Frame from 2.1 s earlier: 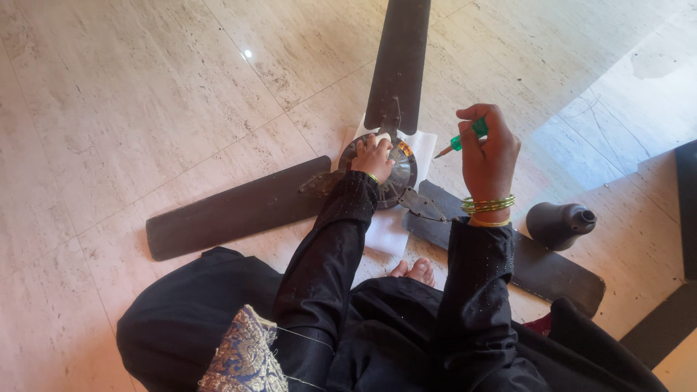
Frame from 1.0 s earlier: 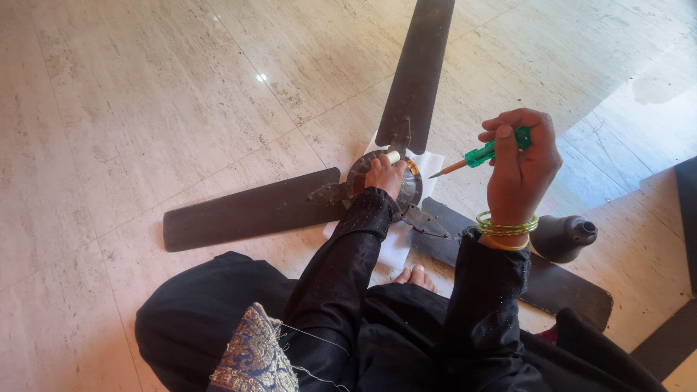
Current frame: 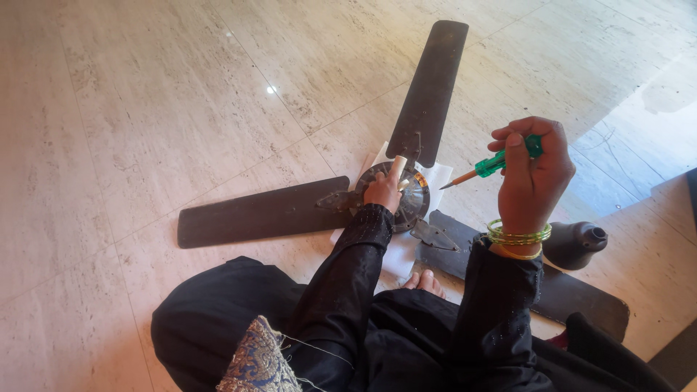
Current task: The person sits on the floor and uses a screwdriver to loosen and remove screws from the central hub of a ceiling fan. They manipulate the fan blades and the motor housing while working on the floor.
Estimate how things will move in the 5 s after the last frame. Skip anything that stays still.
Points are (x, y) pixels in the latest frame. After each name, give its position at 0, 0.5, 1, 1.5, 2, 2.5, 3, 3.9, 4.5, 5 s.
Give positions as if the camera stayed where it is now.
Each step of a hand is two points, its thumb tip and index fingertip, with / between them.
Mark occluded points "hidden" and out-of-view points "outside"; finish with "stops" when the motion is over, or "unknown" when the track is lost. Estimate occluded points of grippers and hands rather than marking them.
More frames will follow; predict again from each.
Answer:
green-handled screwdriver: (490, 166) (489, 168) (496, 162) (498, 163) (497, 155) (479, 156) (481, 155) (496, 135) (483, 144) (482, 135)
left hand: (399, 194)/(394, 168) (398, 195)/(394, 185) (399, 196)/(392, 186) (400, 197)/(390, 184) (391, 209)/(386, 181) (391, 216)/(386, 181) stops
right hand: (518, 131)/(514, 128) (514, 134)/(512, 132) (527, 129)/(521, 129) (527, 128)/(525, 128) (528, 123)/(531, 121) (493, 125)/(496, 125) (495, 124)/(499, 123) (500, 135)/(507, 116) (486, 131)/(500, 115) (494, 127)/(517, 113)

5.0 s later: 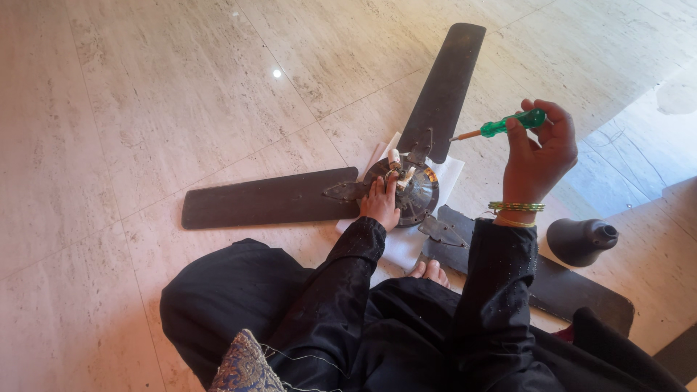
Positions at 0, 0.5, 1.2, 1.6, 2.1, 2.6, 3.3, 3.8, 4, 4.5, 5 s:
green-handled screwdriver: (498, 127) (458, 146) (448, 150) (448, 152) (439, 152) (437, 152) (440, 157) (440, 150) (435, 146) (433, 139) (448, 146)
left hand: (397, 209)/(393, 171) (397, 210)/(393, 172) (398, 210)/(394, 171) (398, 210)/(394, 171) (398, 210)/(394, 171) (398, 211)/(394, 172) (398, 212)/(393, 173) (399, 211)/(393, 171) (398, 212)/(392, 172) (397, 216)/(392, 175) (408, 199)/(384, 163)
right hand: (511, 119)/(535, 106) (466, 137)/(479, 129) (455, 144)/(463, 135) (452, 148)/(454, 135) (443, 150)/(442, 135) (441, 150)/(441, 132) (450, 155)/(453, 140) (443, 146)/(451, 133) (436, 138)/(442, 127) (431, 120)/(439, 119) (491, 111)/(471, 127)

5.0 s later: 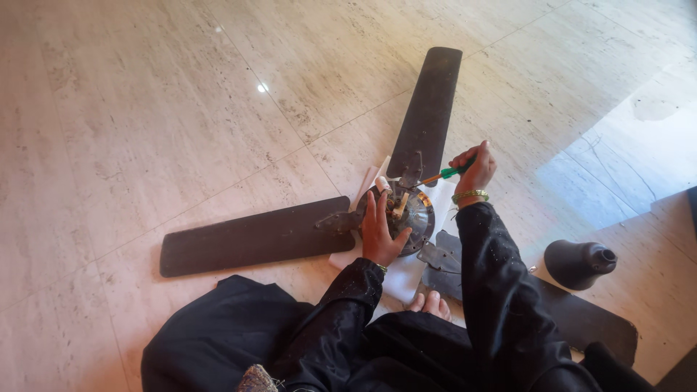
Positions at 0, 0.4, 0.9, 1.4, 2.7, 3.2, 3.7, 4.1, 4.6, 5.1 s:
green-handled screwdriver: (448, 173) (430, 171) (432, 171) (423, 178) (437, 176) (424, 175) (426, 174) (424, 178) (422, 173) (419, 170)
left hand: (409, 229)/(383, 193) (412, 216)/(408, 202) (408, 215)/(407, 202) (407, 220)/(405, 198) stops
right hand: (490, 138)/(471, 154) (444, 134)/(439, 153) (448, 133)/(434, 151) (427, 150)/(425, 158) (434, 157)/(430, 164) (416, 155)/(437, 165) (419, 175)/(431, 165) (417, 167)/(431, 173) (419, 173)/(425, 168) (415, 169)/(419, 157)

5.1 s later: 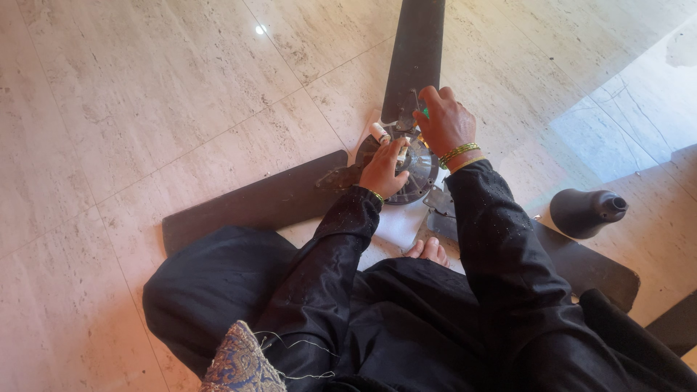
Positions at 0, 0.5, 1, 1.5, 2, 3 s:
green-handled screwdriver: (423, 115) (423, 123) (423, 122) (450, 108) (445, 111) (440, 119)
right hand: (419, 114)/(423, 102) (422, 115)/(432, 111) (423, 113)/(434, 116) (454, 108)/(452, 90) (451, 109)/(450, 94) (440, 112)/(452, 106)

